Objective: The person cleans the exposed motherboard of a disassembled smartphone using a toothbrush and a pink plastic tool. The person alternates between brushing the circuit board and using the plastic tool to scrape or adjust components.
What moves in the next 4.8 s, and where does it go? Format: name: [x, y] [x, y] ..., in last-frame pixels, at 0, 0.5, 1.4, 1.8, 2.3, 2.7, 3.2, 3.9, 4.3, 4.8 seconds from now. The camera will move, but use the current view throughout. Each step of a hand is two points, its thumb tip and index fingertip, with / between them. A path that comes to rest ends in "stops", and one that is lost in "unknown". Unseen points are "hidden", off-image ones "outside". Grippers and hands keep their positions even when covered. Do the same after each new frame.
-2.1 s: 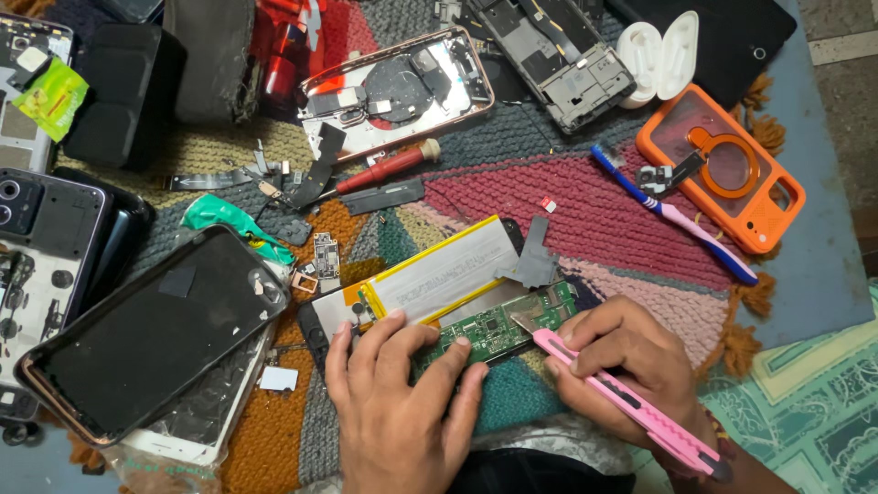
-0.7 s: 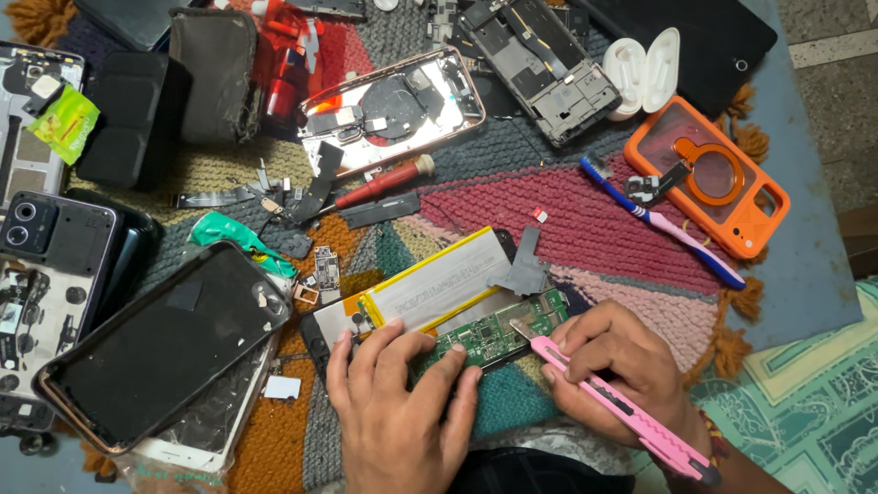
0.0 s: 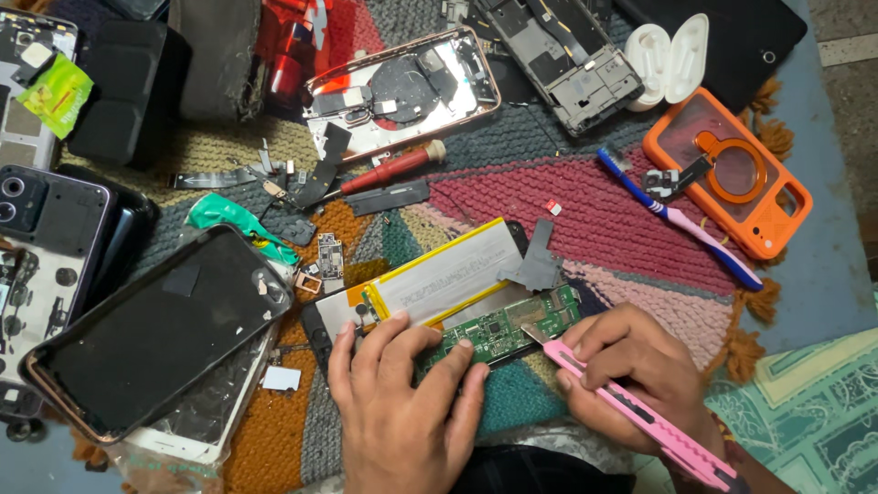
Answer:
pink utility knife: [637, 413] [636, 410] [630, 410] [643, 410] [641, 409] [635, 412] [631, 411] [667, 405] [689, 334] [653, 274]
right hand: [560, 379]/[588, 380] [555, 378]/[587, 381] [552, 386]/[582, 385] [564, 369]/[595, 378] [563, 376]/[592, 379] [556, 381]/[587, 383] [553, 381]/[581, 380] [598, 367]/[611, 374] [669, 325]/[654, 312] [691, 261]/[718, 234]

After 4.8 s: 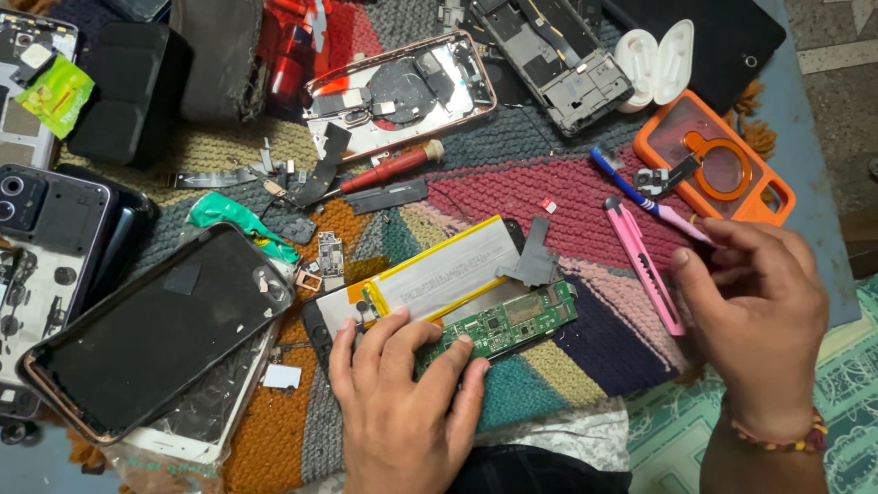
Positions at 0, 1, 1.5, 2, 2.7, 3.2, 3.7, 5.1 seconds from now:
blue and pink toothbrush: [669, 215] [679, 310] [626, 339] [625, 341] [639, 330] [586, 343] [578, 357] [543, 359]
left hand: [481, 369]/[465, 343] [482, 368]/[465, 342] [482, 369]/[466, 342] [482, 371]/[467, 344] [481, 371]/[465, 345] [478, 369]/[458, 340] [477, 370]/[450, 327] [403, 420]/[375, 388]
right hand: [680, 254]/[705, 227] [700, 335]/[686, 303] [653, 369]/[623, 330] [651, 367]/[616, 326] [652, 347]/[629, 317] [608, 361]/[576, 326] [603, 373]/[559, 338] [554, 375]/[517, 336]

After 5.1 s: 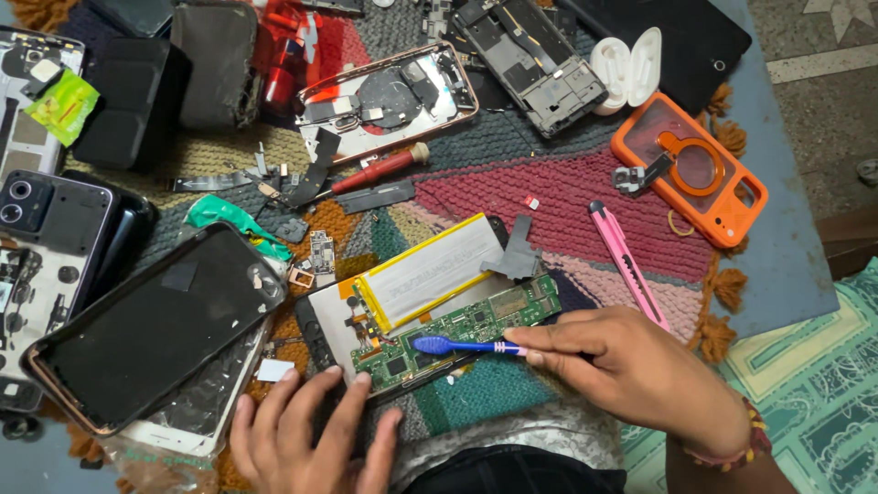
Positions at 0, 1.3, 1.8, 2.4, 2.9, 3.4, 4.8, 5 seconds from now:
blue and pink toothbrush: [528, 350] [553, 348] [538, 360] [528, 453] hidden hidden [551, 338] [534, 372]
right hand: [540, 366]/[503, 330] [562, 366]/[533, 334] [554, 381]/[519, 347] [550, 456]/[515, 429] outside outside [583, 385]/[547, 348] [579, 392]/[537, 359]

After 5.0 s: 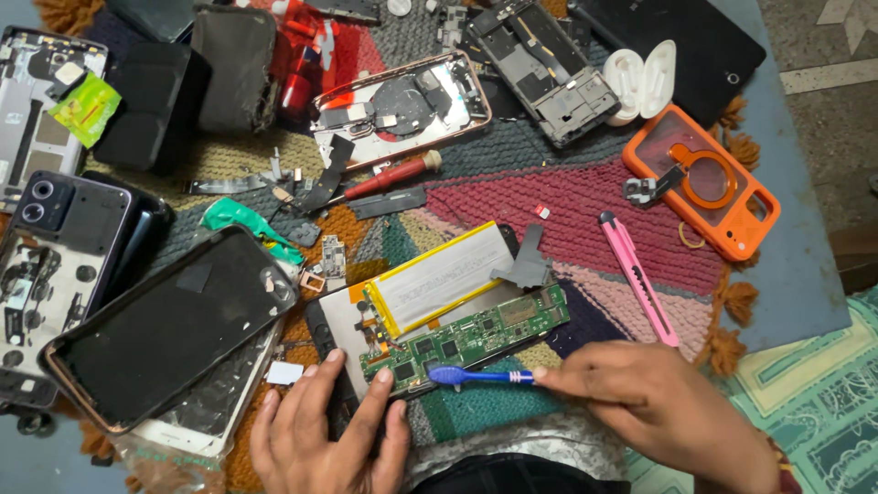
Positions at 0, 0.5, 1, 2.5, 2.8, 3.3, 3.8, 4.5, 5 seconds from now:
blue and pink toothbrush: [540, 377] [512, 380] [502, 366] [515, 360] [500, 362] [510, 357] [501, 357] [480, 373] [477, 376]
left hand: [399, 408]/[382, 374] [399, 407]/[378, 375] [401, 406]/[366, 377] [399, 403]/[355, 377] [400, 403]/[359, 387] [394, 407]/[371, 395] [386, 403]/[368, 398] [383, 401]/[366, 401] [379, 401]/[368, 406]
right hand: [586, 398]/[544, 365] [562, 409]/[510, 371] [552, 403]/[498, 366] [554, 392]/[504, 361] [546, 391]/[497, 361] [556, 387]/[513, 354] [555, 385]/[502, 355] [533, 394]/[484, 368] [526, 395]/[484, 371]

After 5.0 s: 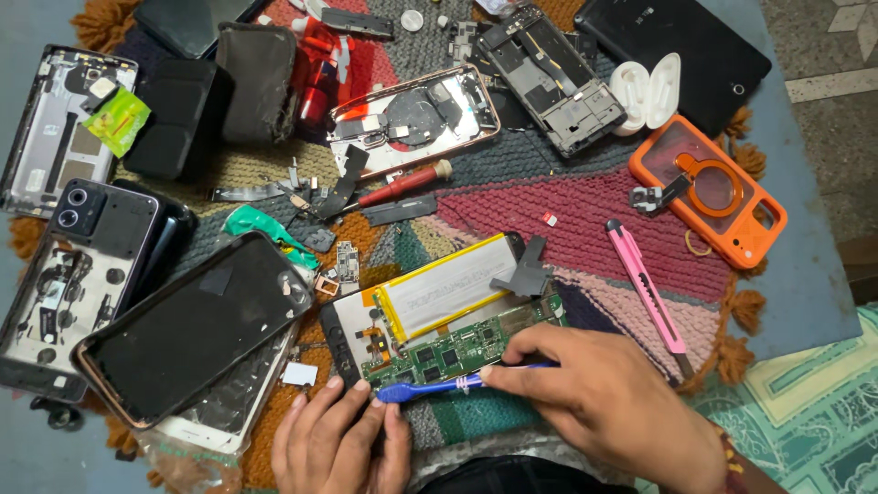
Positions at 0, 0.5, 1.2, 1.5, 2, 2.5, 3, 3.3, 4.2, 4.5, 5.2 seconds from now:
blue and pink toothbrush: [486, 379] [480, 374] [476, 366] [505, 358] [471, 372] [488, 378] [502, 385] [562, 357] [591, 351] [521, 381] [531, 364]
left hand: [391, 403]/[380, 407] [390, 403]/[378, 409] [392, 407]/[378, 407] [393, 405]/[378, 407] [392, 407]/[379, 407] [391, 404]/[377, 407] [390, 404]/[377, 408] [390, 400]/[378, 401] [388, 407]/[379, 382] stops
right hand: [533, 399]/[493, 374] [530, 394]/[483, 367] [528, 386]/[482, 359] [542, 385]/[495, 355] [530, 398]/[476, 367] [539, 406]/[485, 376] [550, 415]/[503, 383] [595, 394]/[556, 353] [621, 385]/[575, 347] [567, 409]/[524, 379] [568, 389]/[537, 354]

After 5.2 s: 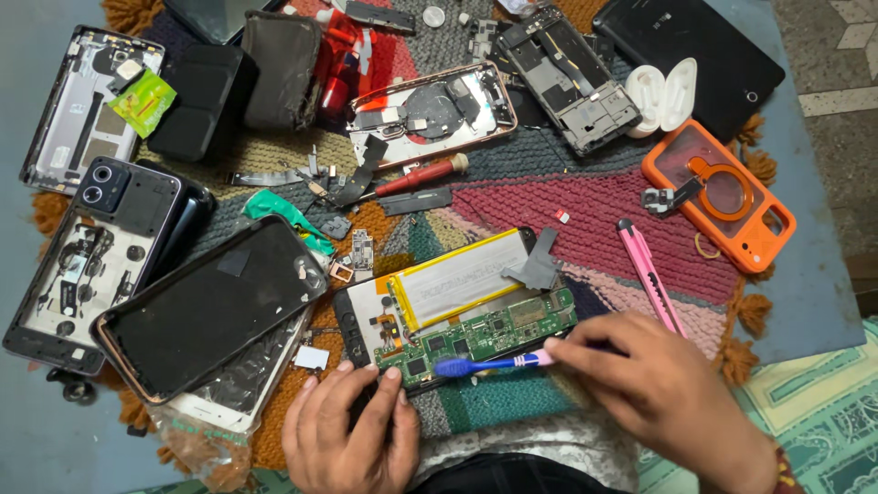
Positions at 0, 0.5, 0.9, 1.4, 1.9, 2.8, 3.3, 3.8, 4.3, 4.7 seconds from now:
blue and pink toothbrush: [542, 358] [547, 381] [547, 381] [547, 381] [547, 381] [544, 379] [567, 381] [622, 386] [566, 389] [567, 365]
left hand: [400, 394]/[392, 371] [401, 394]/[392, 373] [402, 394]/[395, 372] [400, 393]/[395, 372] [396, 394]/[393, 373] [401, 394]/[392, 371] [403, 391]/[390, 366] [439, 320]/[451, 270] [443, 313]/[459, 264] [443, 311]/[455, 262]
right hand: [580, 383]/[551, 346] [777, 44]/[772, 20] [768, 4]/[767, 13] [759, 5]/outside [616, 360]/[596, 334] [572, 425]/[551, 381] [577, 407]/[571, 365] [612, 423]/[628, 371] [569, 434]/[567, 384] [577, 398]/[572, 359]

